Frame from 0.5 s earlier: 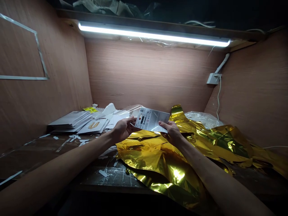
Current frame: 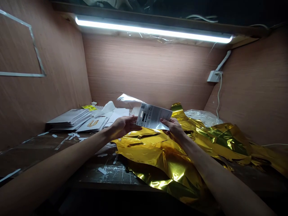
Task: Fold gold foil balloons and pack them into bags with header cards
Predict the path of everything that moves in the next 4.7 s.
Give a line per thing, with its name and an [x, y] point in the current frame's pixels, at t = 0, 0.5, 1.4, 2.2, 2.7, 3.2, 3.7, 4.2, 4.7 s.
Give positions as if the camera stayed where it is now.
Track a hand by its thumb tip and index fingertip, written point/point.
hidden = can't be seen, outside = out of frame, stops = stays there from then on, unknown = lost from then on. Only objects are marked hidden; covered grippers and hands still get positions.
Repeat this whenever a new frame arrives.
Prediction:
printed header card packet: [153, 117] [154, 116] [153, 119] [153, 119] [151, 120] [151, 119] [150, 120] [140, 116] [143, 118]
clear plastic bag: [132, 106] [132, 105] [128, 105] [132, 103] [127, 108] [129, 108] [128, 106] [132, 109] [136, 112]
left hand: [134, 116]/[140, 119] [135, 116]/[140, 118] [141, 121]/[144, 121] [141, 119]/[144, 118] stops
right hand: [160, 119]/[162, 122] [160, 119]/[162, 123] [155, 123]/[155, 124] [154, 128]/[154, 128] [156, 121]/[157, 122] [156, 120]/[157, 123] [155, 121]/[154, 121] [152, 124]/[152, 127] [152, 125]/[154, 132]

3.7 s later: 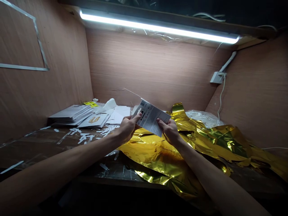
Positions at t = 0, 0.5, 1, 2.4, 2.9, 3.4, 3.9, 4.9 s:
printed header card packet: [152, 118] [142, 114] [145, 116] [143, 113] [144, 119] [143, 120] [145, 116] [141, 121]
clear plastic bag: [130, 104] [134, 107] [138, 110] [141, 112] [143, 119] [143, 119] [145, 116] [141, 120]
left hand: [142, 114]/[144, 115] [142, 115]/[144, 117] [142, 115]/[141, 115] [141, 113]/[140, 111] [134, 111]/[133, 114] [132, 113]/[130, 114] [137, 113]/[139, 111] [147, 126]/[147, 127]
right hand: [157, 119]/[156, 120] [154, 123]/[153, 125] [153, 123]/[155, 130] [152, 122]/[154, 128] [154, 125]/[156, 131] [153, 126]/[155, 132] [153, 123]/[156, 130] [169, 126]/[171, 128]

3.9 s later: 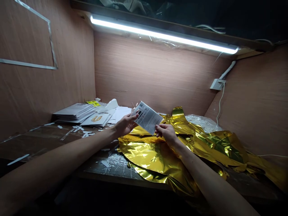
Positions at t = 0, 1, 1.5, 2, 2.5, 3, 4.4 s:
printed header card packet: [147, 118] [142, 122] [140, 115] [140, 117] [144, 120] [144, 121] [138, 117]
clear plastic bag: [147, 118] [142, 121] [140, 115] [141, 117] [144, 120] [144, 120] [139, 117]
thin clear straw: hidden hidden hidden hidden hidden [194, 113] [160, 118]
left hand: [139, 114]/[141, 113] [148, 128]/[148, 129] [146, 121]/[146, 122] [146, 122]/[147, 120] [149, 124]/[150, 124] [148, 124]/[150, 127] [141, 119]/[143, 120]
right hand: [154, 125]/[156, 132] [169, 128]/[171, 130] unknown

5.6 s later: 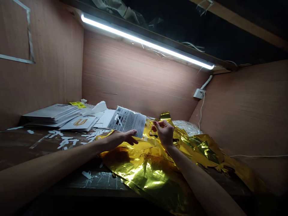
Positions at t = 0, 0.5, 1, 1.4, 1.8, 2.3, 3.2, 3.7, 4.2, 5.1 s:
printed header card packet: [128, 122] [129, 123] [130, 125] [130, 124] [131, 125] [134, 128] [138, 126] [133, 121] [132, 128] [134, 137]
clear plastic bag: [128, 122] [129, 123] [131, 125] [131, 124] [131, 125] [134, 128] [138, 126] [133, 121] [132, 128] [134, 137]
right hand: [154, 121]/[156, 125] [155, 120]/[157, 123] [153, 121]/[154, 125] [156, 123]/[153, 121] [155, 129]/[152, 125] [149, 133]/[147, 128] [133, 142]/[133, 143] [152, 122]/[153, 123] [144, 141]/[142, 133] [143, 145]/[142, 144]

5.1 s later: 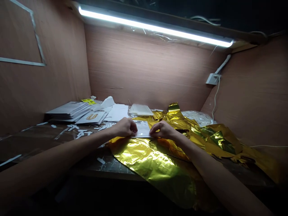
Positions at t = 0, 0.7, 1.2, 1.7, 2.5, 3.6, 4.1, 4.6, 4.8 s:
printed header card packet: [141, 128] [140, 120] [103, 117] [97, 113] [92, 116] stops
clear plastic bag: [141, 128] [140, 120] [103, 117] [97, 113] [92, 116] stops
gold foil balloon: [151, 155] [151, 155] [151, 155] [151, 155] [151, 155] [149, 149] [146, 147] stops
left hand: [135, 135]/[137, 134] [136, 124]/[134, 112] [108, 106]/[108, 105] [100, 125]/[101, 120] [98, 125]/[105, 123] [143, 133]/[144, 135] [135, 101]/[145, 110] [135, 131]/[130, 124] [133, 129]/[130, 126]
right hand: [151, 135]/[150, 135] [149, 133]/[147, 134] [150, 134]/[149, 136] [152, 134]/[149, 135] [152, 130]/[149, 128] [184, 113]/[181, 111] [153, 146]/[152, 144] [154, 137]/[153, 136] [154, 138]/[152, 136]

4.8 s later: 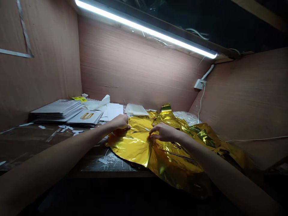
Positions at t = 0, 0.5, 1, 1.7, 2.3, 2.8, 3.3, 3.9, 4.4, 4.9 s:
gold foil balloon: [143, 146] [143, 145] [148, 134] [150, 119] [137, 139] [138, 140] [141, 133] [145, 125] [140, 123] [138, 120]
left hand: [130, 129]/[127, 126] [132, 127]/[128, 125] [135, 112]/[134, 112] [138, 116]/[137, 104] [129, 130]/[129, 122] [127, 101]/[131, 115] [124, 106]/[123, 106] [131, 110]/[130, 111] [135, 124]/[135, 122] [129, 123]/[133, 120]
right hand: [151, 137]/[149, 135] [155, 133]/[152, 131] [156, 121]/[151, 107] [161, 99]/[160, 99] [154, 177]/[154, 169] [162, 171]/[157, 174] unknown

